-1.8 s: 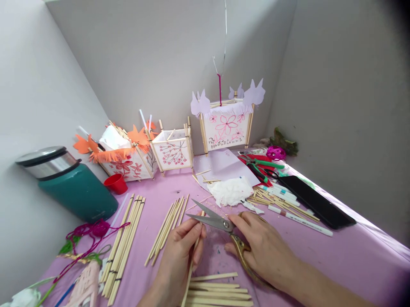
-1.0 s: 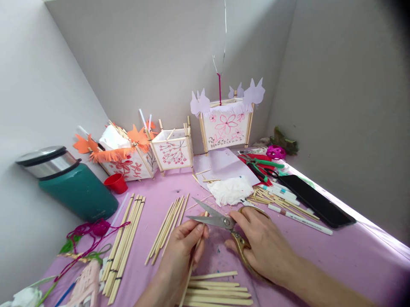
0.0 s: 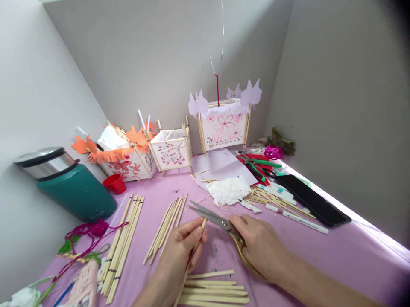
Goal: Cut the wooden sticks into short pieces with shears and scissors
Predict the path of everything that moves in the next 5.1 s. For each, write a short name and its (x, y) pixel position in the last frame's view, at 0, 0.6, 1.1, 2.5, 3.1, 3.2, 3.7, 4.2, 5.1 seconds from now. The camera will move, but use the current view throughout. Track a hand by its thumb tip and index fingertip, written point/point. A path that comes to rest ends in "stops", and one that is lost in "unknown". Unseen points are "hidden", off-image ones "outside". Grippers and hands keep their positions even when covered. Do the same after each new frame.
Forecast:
gold-handled scissors: (229, 227) (233, 217) (229, 225) (230, 226) (230, 226) (231, 221) (233, 216) (233, 217) (229, 227)
wooden stick: (190, 263) (188, 258) (189, 258) (191, 260) (183, 261) (182, 260) (181, 250) (159, 221) (169, 219)
left hand: (206, 226)/(209, 234) (200, 221)/(203, 212) (202, 220)/(201, 214) (207, 227)/(209, 237) (204, 230)/(208, 231) (201, 228)/(206, 220) (192, 227)/(194, 210) (182, 209)/(190, 211) (189, 213)/(191, 218)
right hand: (241, 234)/(230, 229) (241, 226)/(230, 213) (243, 232)/(227, 217) (247, 238)/(226, 217) (242, 230)/(229, 223) (241, 227)/(230, 220) (236, 222)/(228, 214) (235, 225)/(228, 213) (250, 238)/(227, 218)

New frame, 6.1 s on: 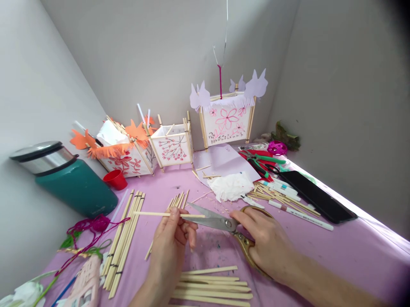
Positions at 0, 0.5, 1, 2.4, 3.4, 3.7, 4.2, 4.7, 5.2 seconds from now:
gold-handled scissors: (232, 226) (232, 226) (232, 228) (231, 239) (234, 219) (235, 217) (234, 221) stops
wooden stick: (170, 215) (171, 215) (171, 215) (183, 217) (227, 240) (195, 252) (194, 251) (194, 252) (196, 254)
left hand: (182, 206)/(188, 214) (184, 207)/(188, 215) (185, 208)/(190, 217) (188, 208)/(192, 225) (208, 230)/(217, 220) (199, 219)/(201, 216) (198, 216)/(201, 215) (198, 217)/(200, 210) (202, 220)/(205, 222)
right hand: (248, 231)/(231, 220) (252, 237)/(230, 219) (251, 239)/(230, 222) (237, 240)/(229, 237) (240, 223)/(230, 216) (240, 223)/(232, 216) (242, 226)/(230, 215) (249, 227)/(230, 211) (251, 233)/(229, 213)

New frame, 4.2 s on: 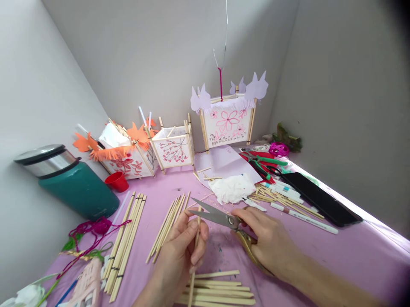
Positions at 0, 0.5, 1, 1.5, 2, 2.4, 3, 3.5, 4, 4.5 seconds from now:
wooden stick: (195, 255) (195, 256) (197, 258) (195, 262) (194, 264) (194, 265) (193, 264) stops
left hand: (199, 219)/(202, 218) (199, 219)/(200, 213) (203, 223)/(206, 225) (207, 224)/(205, 223) (205, 221)/(207, 227) (207, 220)/(205, 238) (206, 220)/(202, 241) (206, 218)/(202, 234) (203, 219)/(204, 223) (204, 220)/(205, 240)
right hand: (244, 229)/(231, 217) (250, 230)/(231, 214) (253, 236)/(230, 216) (254, 239)/(230, 218) (253, 240)/(230, 220) (247, 236)/(231, 224) (248, 234)/(231, 220) (245, 234)/(232, 223) (247, 230)/(230, 213) (247, 236)/(228, 217)

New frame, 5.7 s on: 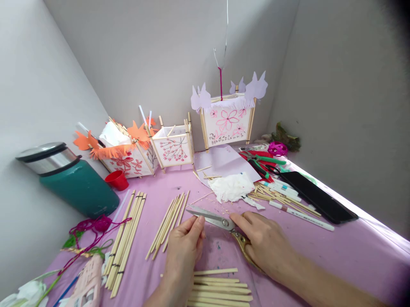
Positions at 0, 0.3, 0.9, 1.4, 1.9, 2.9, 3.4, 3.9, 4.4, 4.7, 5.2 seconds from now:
gold-handled scissors: (230, 225) (230, 224) (231, 224) (230, 225) (237, 208) (231, 224) (230, 222) (231, 223) (231, 225) (232, 219) (230, 223)
left hand: (207, 215)/(203, 234) (207, 217)/(202, 232) (207, 217)/(202, 236) (207, 214)/(204, 233) (202, 216)/(202, 221) (200, 214)/(204, 231) (201, 214)/(204, 225) (203, 215)/(204, 229) (202, 212)/(202, 230) (202, 216)/(204, 220) (202, 215)/(203, 228)
right hand: (247, 233)/(230, 222) (248, 231)/(230, 217) (248, 233)/(228, 218) (245, 230)/(231, 223) (251, 217)/(236, 202) (249, 232)/(229, 218) (248, 229)/(229, 215) (248, 232)/(229, 217) (246, 231)/(231, 222) (244, 225)/(231, 214) (251, 234)/(229, 216)

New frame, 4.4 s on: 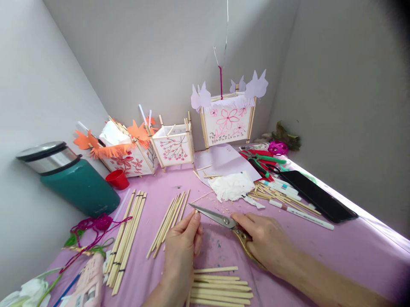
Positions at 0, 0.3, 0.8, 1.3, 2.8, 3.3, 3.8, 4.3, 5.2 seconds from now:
gold-handled scissors: (231, 223) (232, 217) (230, 222) (231, 223) (231, 220) (231, 224) (241, 205) (234, 217) (235, 215)
left hand: (202, 211)/(202, 229) (202, 215)/(203, 219) (202, 214)/(203, 226) (200, 211)/(201, 233) (200, 214)/(203, 224) (198, 211)/(200, 234) (199, 213)/(199, 212) (198, 212)/(196, 218) (198, 212)/(196, 210)
right hand: (246, 229)/(231, 220) (244, 224)/(231, 213) (251, 233)/(229, 214) (248, 230)/(231, 219) (250, 230)/(229, 212) (248, 230)/(230, 218) (249, 210)/(238, 198) (249, 223)/(230, 210) (246, 219)/(230, 210)

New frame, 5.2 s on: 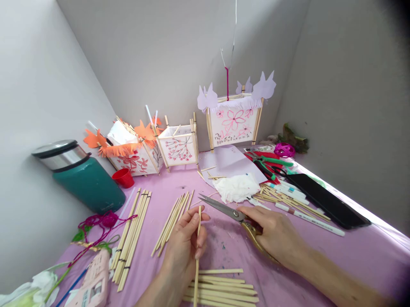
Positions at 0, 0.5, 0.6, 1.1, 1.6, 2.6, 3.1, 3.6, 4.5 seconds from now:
gold-handled scissors: (240, 217) (238, 222) (238, 223) (238, 221) (239, 222) (238, 223) (237, 225) (242, 215) (240, 235)
wooden stick: (197, 256) (198, 256) (199, 257) (198, 257) (197, 259) (196, 259) (193, 260) (191, 233) (173, 212)
left hand: (204, 213)/(202, 211) (205, 214)/(203, 217) (204, 214)/(203, 217) (204, 213)/(204, 212) (203, 212)/(208, 223) (205, 213)/(208, 221) (200, 210)/(207, 233) (183, 209)/(182, 201) (162, 201)/(161, 197)
right hand: (252, 222)/(235, 212) (252, 229)/(234, 217) (250, 228)/(233, 217) (248, 225)/(234, 219) (254, 228)/(235, 215) (254, 230)/(235, 217) (250, 229)/(237, 223) (247, 221)/(237, 214) (254, 235)/(234, 231)

